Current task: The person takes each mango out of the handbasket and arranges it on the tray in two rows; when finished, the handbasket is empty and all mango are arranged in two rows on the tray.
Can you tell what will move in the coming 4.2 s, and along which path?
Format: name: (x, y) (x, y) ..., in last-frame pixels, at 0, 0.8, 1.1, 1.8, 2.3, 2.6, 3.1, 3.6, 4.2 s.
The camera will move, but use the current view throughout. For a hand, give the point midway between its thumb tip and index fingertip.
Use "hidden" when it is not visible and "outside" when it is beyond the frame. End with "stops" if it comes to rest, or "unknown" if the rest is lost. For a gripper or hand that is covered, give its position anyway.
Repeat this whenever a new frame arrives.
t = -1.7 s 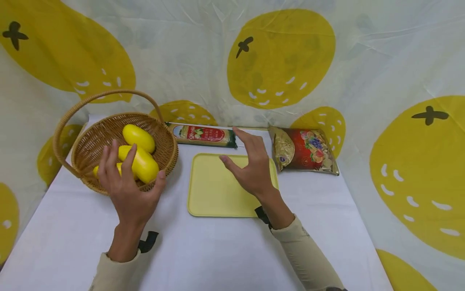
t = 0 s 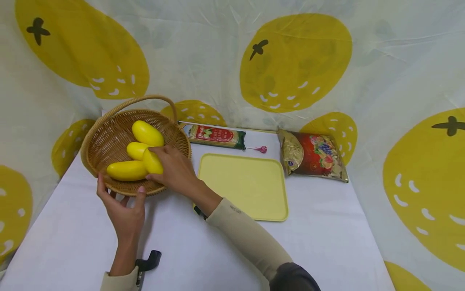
yellow mango: (153, 162) (151, 159) (158, 152) (154, 168) (149, 179) (150, 180) (149, 172) (160, 154) (187, 144)
right hand: (151, 163) (152, 156) (157, 150) (166, 154) (153, 173) (154, 179) (154, 170) (164, 153) (192, 143)

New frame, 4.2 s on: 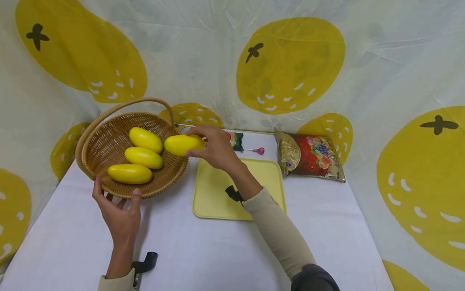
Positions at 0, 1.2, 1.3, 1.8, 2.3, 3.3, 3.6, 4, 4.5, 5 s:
yellow mango: (184, 145) (215, 163) (215, 162) stops
yellow mango: (130, 174) (130, 174) (130, 174) (130, 174) (130, 174) (130, 174) (128, 173) (127, 174) (128, 175) (138, 162)
right hand: (189, 144) (218, 159) (218, 158) (219, 154) (193, 142) (132, 167) (130, 171) (129, 173) (130, 174) (141, 161)

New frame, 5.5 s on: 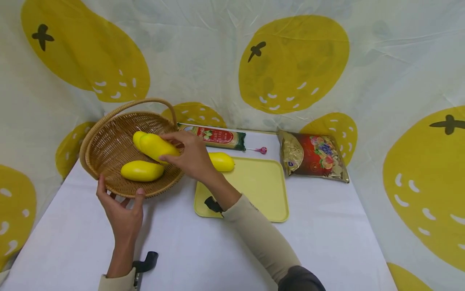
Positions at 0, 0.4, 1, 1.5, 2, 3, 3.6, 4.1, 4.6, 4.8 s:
yellow mango: (158, 148) (180, 139) (220, 140) (246, 147) (260, 159) (258, 164) stops
right hand: (163, 147) (186, 139) (226, 139) (252, 146) (264, 157) (264, 164) (248, 153) (196, 148) (150, 158) (141, 162)

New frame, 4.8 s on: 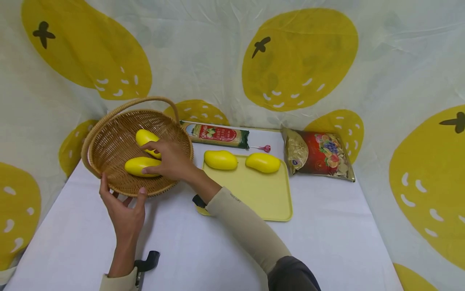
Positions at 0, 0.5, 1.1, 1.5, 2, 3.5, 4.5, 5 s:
yellow mango: (145, 167) (143, 167) (141, 170) (138, 172) (135, 167) (209, 170) (215, 182) (216, 185)
right hand: (144, 160) (141, 164) (142, 171) (139, 172) (136, 166) (213, 170) (216, 183) (201, 165)

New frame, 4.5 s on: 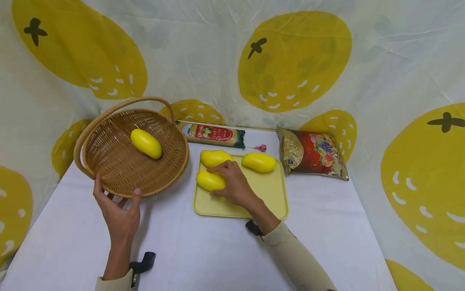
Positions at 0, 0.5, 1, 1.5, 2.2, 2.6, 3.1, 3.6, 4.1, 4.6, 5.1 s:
yellow mango: (146, 143) (146, 143) (146, 143) (146, 143) (142, 142) (142, 143) (140, 148) (155, 150) (182, 158) (216, 167) (251, 172)
left hand: (123, 183) (124, 182) (124, 183) (124, 182) (124, 182) (125, 182) (124, 182) (124, 182) (123, 182) (121, 181) (116, 174)
right hand: (213, 183) (198, 165) (164, 152) (145, 145) (142, 141) (144, 141) (142, 144) (159, 148) (190, 156) (228, 166) (261, 172)

